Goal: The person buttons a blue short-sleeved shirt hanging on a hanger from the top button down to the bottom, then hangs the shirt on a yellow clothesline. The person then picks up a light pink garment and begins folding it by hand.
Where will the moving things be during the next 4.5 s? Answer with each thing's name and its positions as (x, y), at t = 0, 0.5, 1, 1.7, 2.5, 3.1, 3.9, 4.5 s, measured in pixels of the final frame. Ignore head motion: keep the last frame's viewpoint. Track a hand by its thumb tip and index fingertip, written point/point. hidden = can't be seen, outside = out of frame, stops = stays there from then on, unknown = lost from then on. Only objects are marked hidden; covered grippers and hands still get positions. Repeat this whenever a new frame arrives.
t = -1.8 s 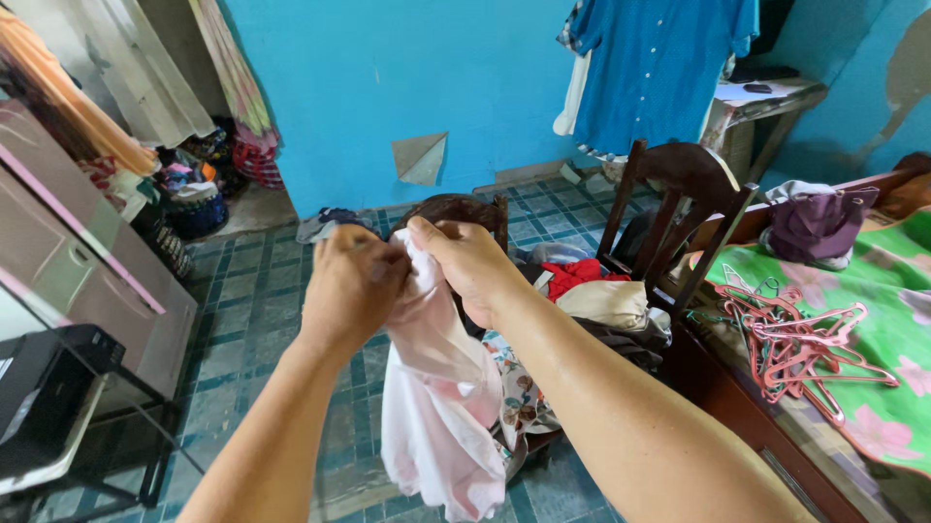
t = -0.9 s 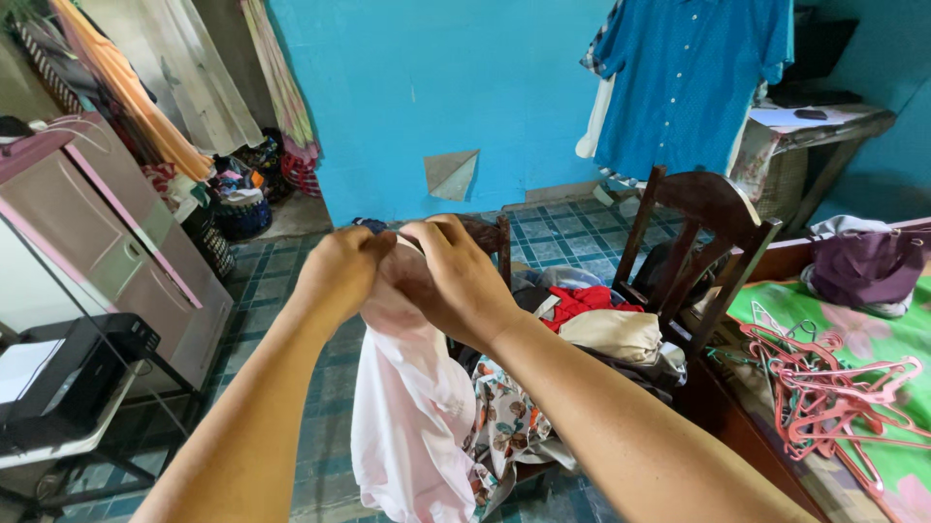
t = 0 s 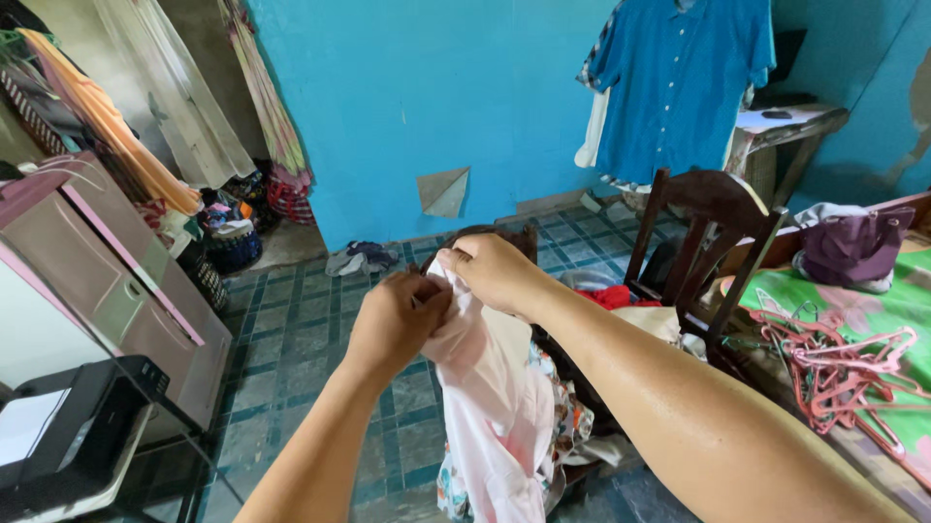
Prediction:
light pink garment: (492, 392) (470, 390) (491, 382) (494, 400) (450, 396) (467, 412) (534, 407) (529, 394)
left hand: (444, 298)/(439, 298) (424, 263)/(419, 274) (415, 235)/(429, 252) (438, 249)/(460, 260) (421, 275)/(394, 293) (443, 278)/(446, 288) (482, 289)/(494, 284) (457, 241)/(463, 261)
right hand: (441, 255)/(454, 280) (440, 319)/(432, 292) (488, 318)/(487, 259) (450, 259)/(465, 290) (468, 254)/(463, 256) (435, 264)/(429, 262) (528, 266)/(525, 252) (499, 263)/(490, 283)

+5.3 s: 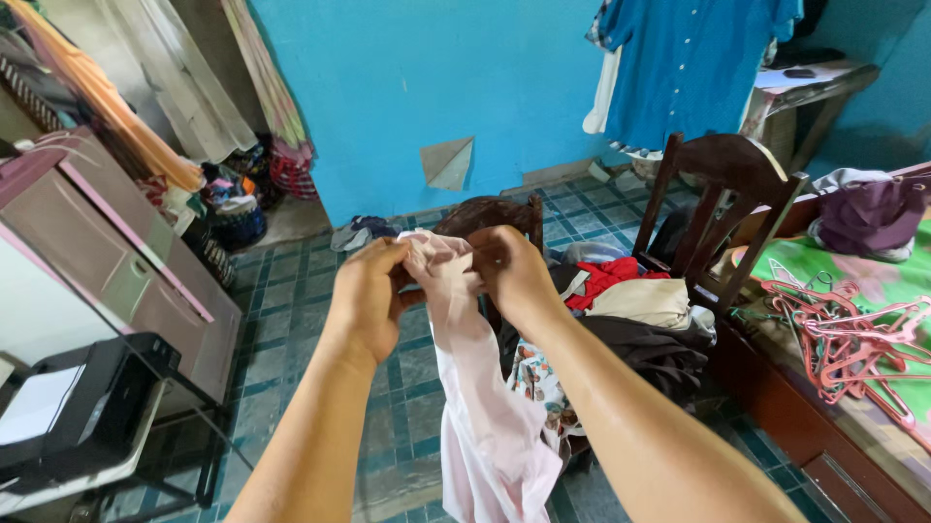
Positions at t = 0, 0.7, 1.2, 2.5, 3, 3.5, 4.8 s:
light pink garment: (480, 392) (473, 376) (461, 354) (469, 371) (477, 366) (480, 361) (499, 353)
left hand: (399, 244)/(413, 253) (438, 263)/(445, 275) (472, 290)/(460, 287) (423, 255)/(433, 260) (402, 229)/(420, 228) (481, 299)/(427, 253) (476, 289)/(447, 234)
right hand: (475, 251)/(467, 240) (460, 223)/(459, 231) (484, 173)/(489, 169) (451, 267)/(451, 279) (497, 303)/(468, 260) (486, 246)/(487, 224) (498, 207)/(491, 201)

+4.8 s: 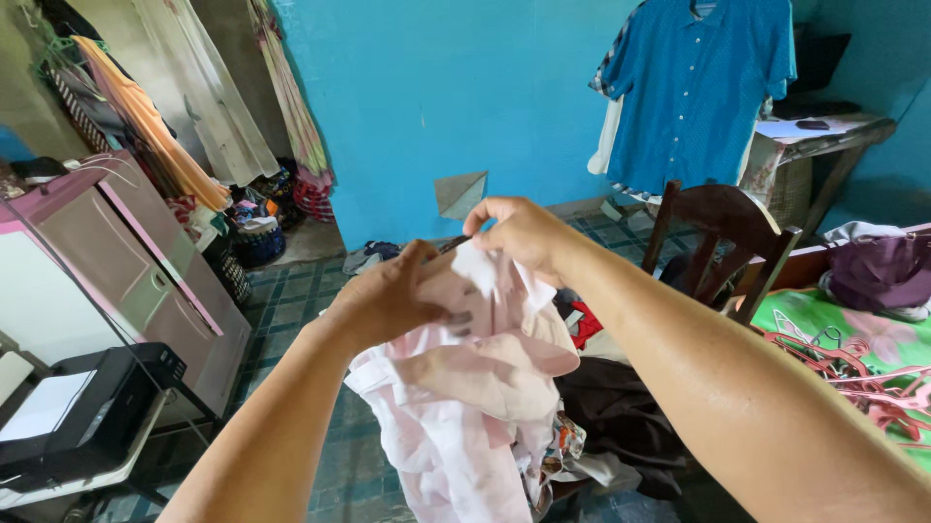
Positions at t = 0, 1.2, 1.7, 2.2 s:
light pink garment: (465, 385) (439, 397) (500, 408) (546, 407)
left hand: (446, 320)/(425, 266) (408, 271)/(408, 259) (449, 293)/(457, 238) (537, 280)/(557, 265)
right hand: (478, 242)/(472, 236) (439, 285)/(439, 275) (487, 281)/(501, 277) (583, 285)/(586, 282)

